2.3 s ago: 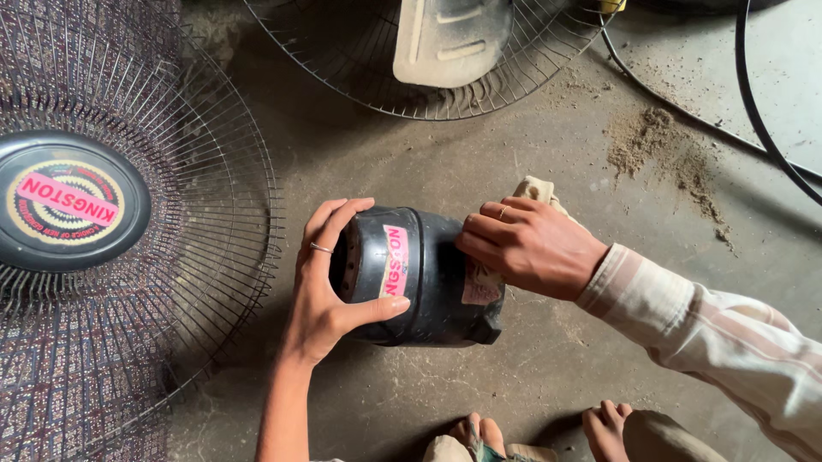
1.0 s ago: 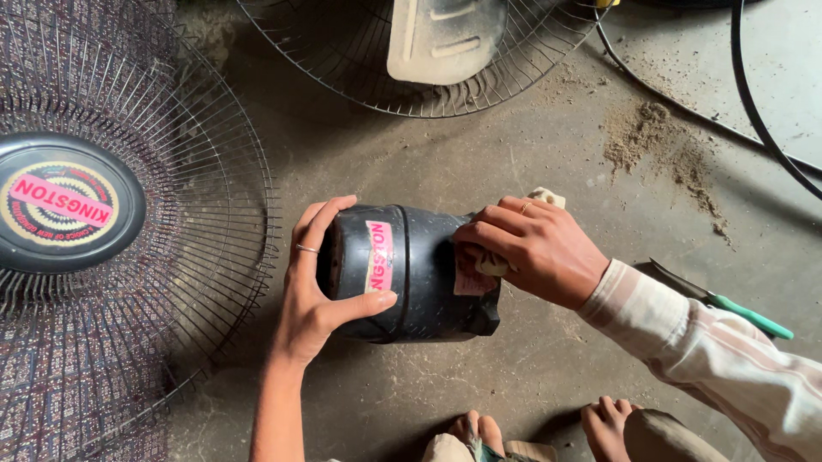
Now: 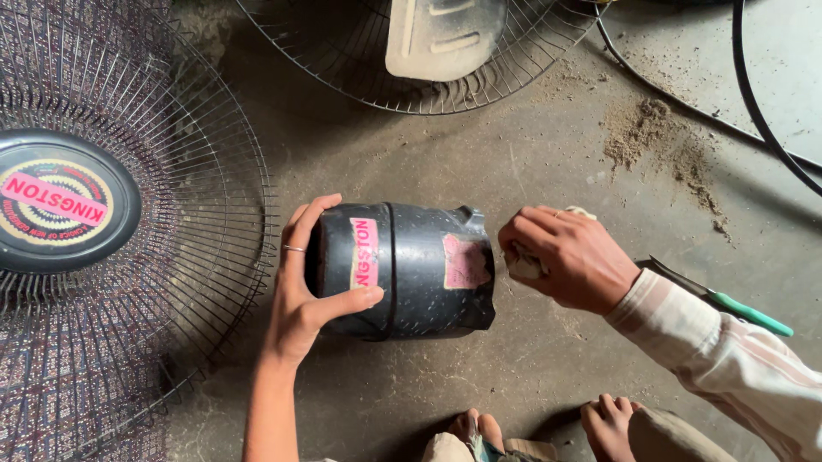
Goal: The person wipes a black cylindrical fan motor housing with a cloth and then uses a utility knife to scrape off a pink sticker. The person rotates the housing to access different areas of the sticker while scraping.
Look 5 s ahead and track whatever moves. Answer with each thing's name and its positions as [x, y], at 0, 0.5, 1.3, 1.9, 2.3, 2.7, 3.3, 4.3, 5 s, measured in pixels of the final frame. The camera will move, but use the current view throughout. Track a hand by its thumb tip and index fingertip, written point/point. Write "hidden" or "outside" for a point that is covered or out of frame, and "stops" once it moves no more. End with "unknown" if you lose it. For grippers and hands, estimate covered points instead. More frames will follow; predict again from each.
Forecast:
black fan motor housing: [402, 272] [405, 272] [408, 275] [423, 277] [417, 277] [423, 279] [421, 281] stops
beige cloth: [527, 257] [498, 255] [528, 274] [538, 282] [557, 268] [536, 278] [552, 280] [542, 286] [540, 288]
left hand: [375, 298]/[334, 200] [379, 299]/[341, 204] [378, 307]/[339, 209] [401, 311]/[363, 207] [392, 311]/[353, 207] [397, 317]/[360, 212] [399, 317]/[362, 212] [399, 325]/[362, 219] [397, 324]/[361, 219]
right hand: [512, 266]/[509, 241] [476, 263]/[454, 235] [497, 227]/[494, 221] [493, 229]/[495, 242] [534, 224]/[526, 236] [499, 238]/[496, 245] [526, 239]/[521, 240] [504, 248]/[507, 249] [500, 245]/[499, 256]

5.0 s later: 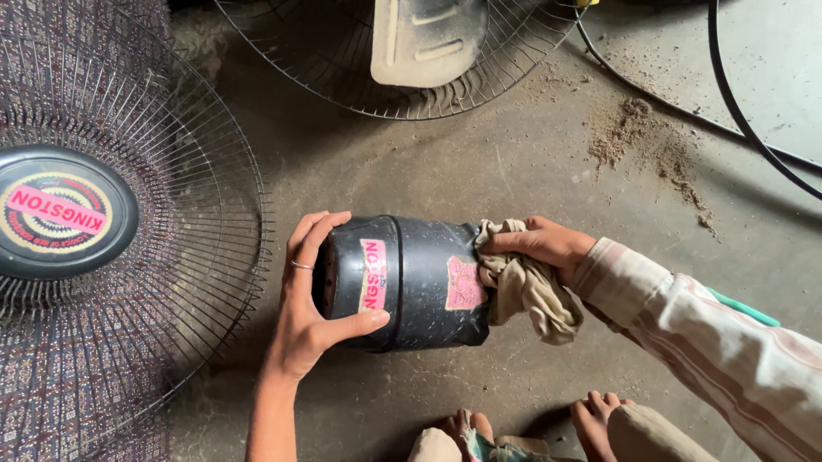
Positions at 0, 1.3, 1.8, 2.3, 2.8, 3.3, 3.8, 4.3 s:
black fan motor housing: [403, 284] [406, 286] [406, 284] [393, 279] [390, 274] [375, 263] [389, 237] [381, 241]
beige cloth: [527, 285] [532, 245] [496, 227] [495, 211] [506, 224] [504, 253] [504, 183] [437, 194]
left hand: [380, 320]/[344, 220] [385, 326]/[349, 224] [388, 321]/[349, 221] [365, 313]/[325, 219] [362, 297]/[320, 210] [338, 267]/[289, 207] [395, 247]/[302, 205] [380, 236]/[301, 202]
right hand: [486, 244]/[486, 255] [504, 201]/[503, 204] [477, 243]/[460, 227] [491, 218]/[471, 175] [502, 237]/[493, 189] [493, 267]/[490, 232] [506, 162]/[515, 127] [461, 211]/[420, 161]

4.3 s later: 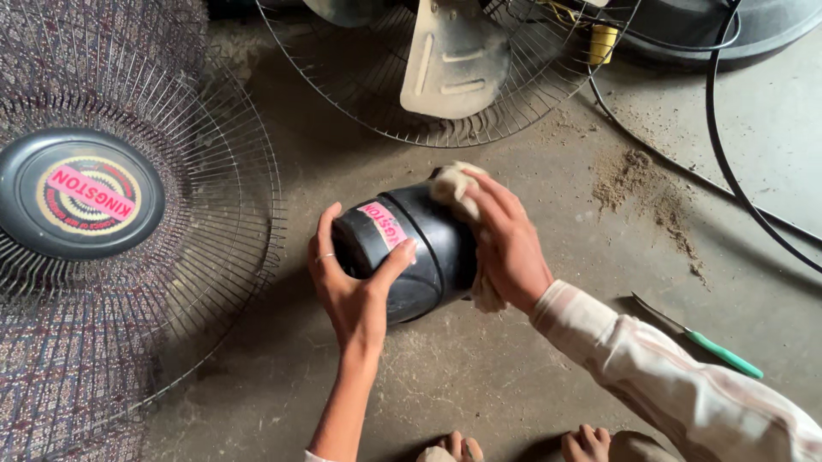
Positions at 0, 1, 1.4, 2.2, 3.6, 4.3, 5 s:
black fan motor housing: [407, 250] [431, 271] [451, 274] [408, 237] [414, 228] [390, 225] [389, 237]
beige cloth: [465, 212] [490, 252] [539, 230] [466, 219] [468, 292] [545, 193] [532, 173]
left hand: [408, 246]/[333, 206] [455, 293]/[389, 215] [462, 311]/[379, 212] [434, 256]/[321, 220] [413, 254]/[315, 237] [411, 263]/[281, 210] [425, 290]/[306, 212]
right hand: [484, 230]/[453, 179] [480, 207]/[468, 187] [532, 189]/[519, 206] [479, 232]/[482, 197] [462, 306]/[457, 276] [549, 201]/[557, 162] [540, 193]/[557, 157]

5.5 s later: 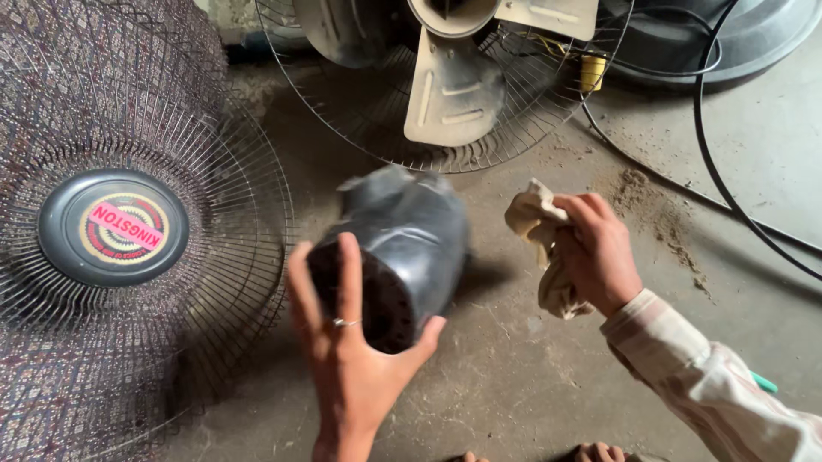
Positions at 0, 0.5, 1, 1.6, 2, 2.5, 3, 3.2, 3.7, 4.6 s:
black fan motor housing: [389, 257] [431, 295] [448, 278] [416, 258] [420, 262] [428, 279] [425, 289] [451, 297] [468, 300] [479, 300]
beige cloth: [546, 244] [555, 252] [563, 259] [553, 317] [492, 224] [477, 244] [479, 258] [499, 246] [498, 239] [528, 268]
left hand: [436, 326]/[346, 237] [470, 347]/[427, 227] [422, 313]/[348, 231] [359, 283]/[312, 246] [449, 306]/[342, 240] [465, 327]/[375, 253] [465, 340]/[374, 256] [474, 361]/[393, 252] [481, 365]/[411, 244] [490, 368]/[428, 244]
right hand: [559, 232]/[553, 204] [577, 239]/[569, 205] [578, 245]/[572, 212] [532, 293]/[513, 271] [494, 248]/[500, 204] [500, 286]/[473, 250] [488, 299]/[454, 271] [486, 284]/[455, 237] [501, 284]/[468, 240] [521, 270]/[511, 249]

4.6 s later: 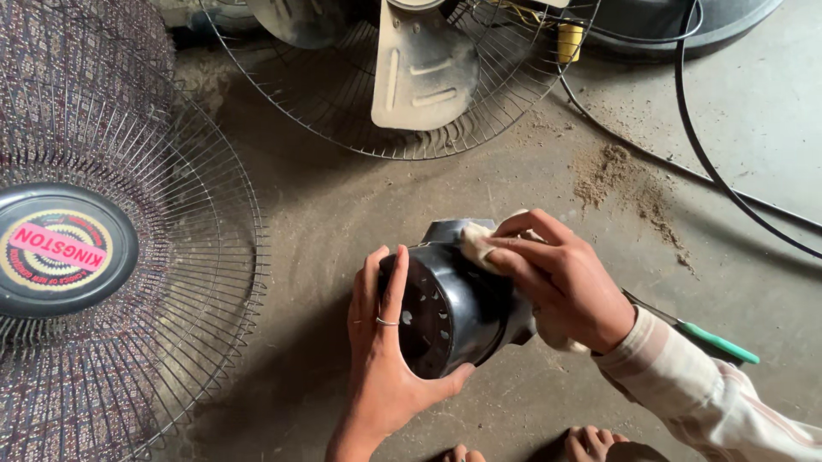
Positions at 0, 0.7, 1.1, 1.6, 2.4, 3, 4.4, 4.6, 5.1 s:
black fan motor housing: [456, 302] [448, 304] [453, 300] [450, 292] [444, 281] [451, 285] [384, 263] [378, 265] [411, 280]
beige cloth: [507, 263] [498, 265] [508, 267] [506, 260] [497, 249] [512, 246] [545, 239] stops
green-handled knife: [694, 329] [694, 329] [694, 329] [694, 329] [694, 329] [694, 329] [655, 284] [671, 233] [542, 275]
left hand: [471, 371]/[397, 246] [483, 365]/[408, 246] [486, 367]/[421, 247] [483, 352]/[411, 236] [479, 343]/[405, 226] [473, 351]/[404, 229] [366, 297]/[283, 263] [359, 296]/[278, 273] [324, 308]/[373, 305]
right hand: [500, 265]/[488, 243] [472, 271]/[470, 253] [479, 260]/[483, 247] [473, 253]/[477, 240] [466, 242]/[467, 227] [491, 238]/[495, 220] [656, 290]/[656, 275] [671, 236]/[674, 227] [491, 269]/[486, 251]

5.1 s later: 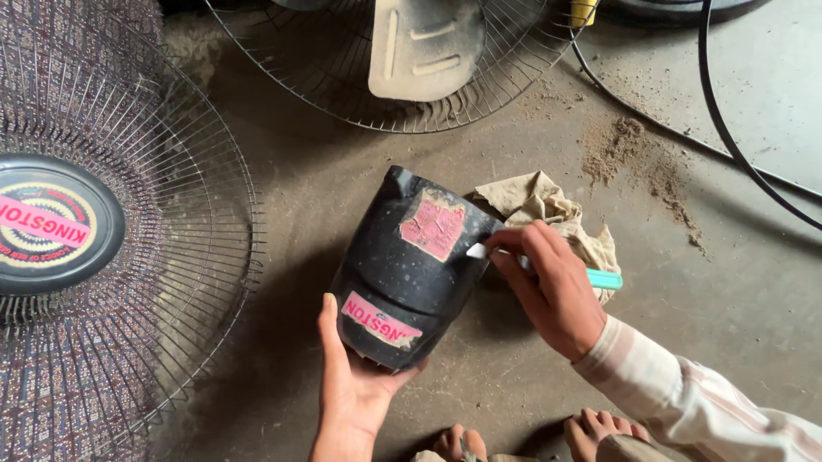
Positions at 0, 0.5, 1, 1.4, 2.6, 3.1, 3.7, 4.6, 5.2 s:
black fan motor housing: [414, 267] [421, 264] [437, 281] [487, 291] [446, 236] [436, 241] [438, 242] [435, 246] [438, 240]
green-handled knife: [552, 267] [504, 216] [510, 223] [558, 248] [529, 288] [531, 282] [533, 276] [533, 285] [528, 298]
left hand: [323, 297]/[374, 292] [343, 294]/[391, 287] [384, 302]/[323, 271] [446, 281]/[387, 220] [426, 277]/[424, 256] [407, 272]/[412, 249] [411, 270]/[408, 245] [405, 269]/[408, 242] [401, 263]/[417, 252]
right hand: [498, 259]/[493, 240] [503, 223]/[508, 210] [506, 231]/[510, 218] [486, 222]/[490, 204] [474, 265]/[442, 230] [484, 259]/[443, 229] [481, 257]/[441, 230] [468, 263]/[433, 232] [470, 272]/[434, 238]

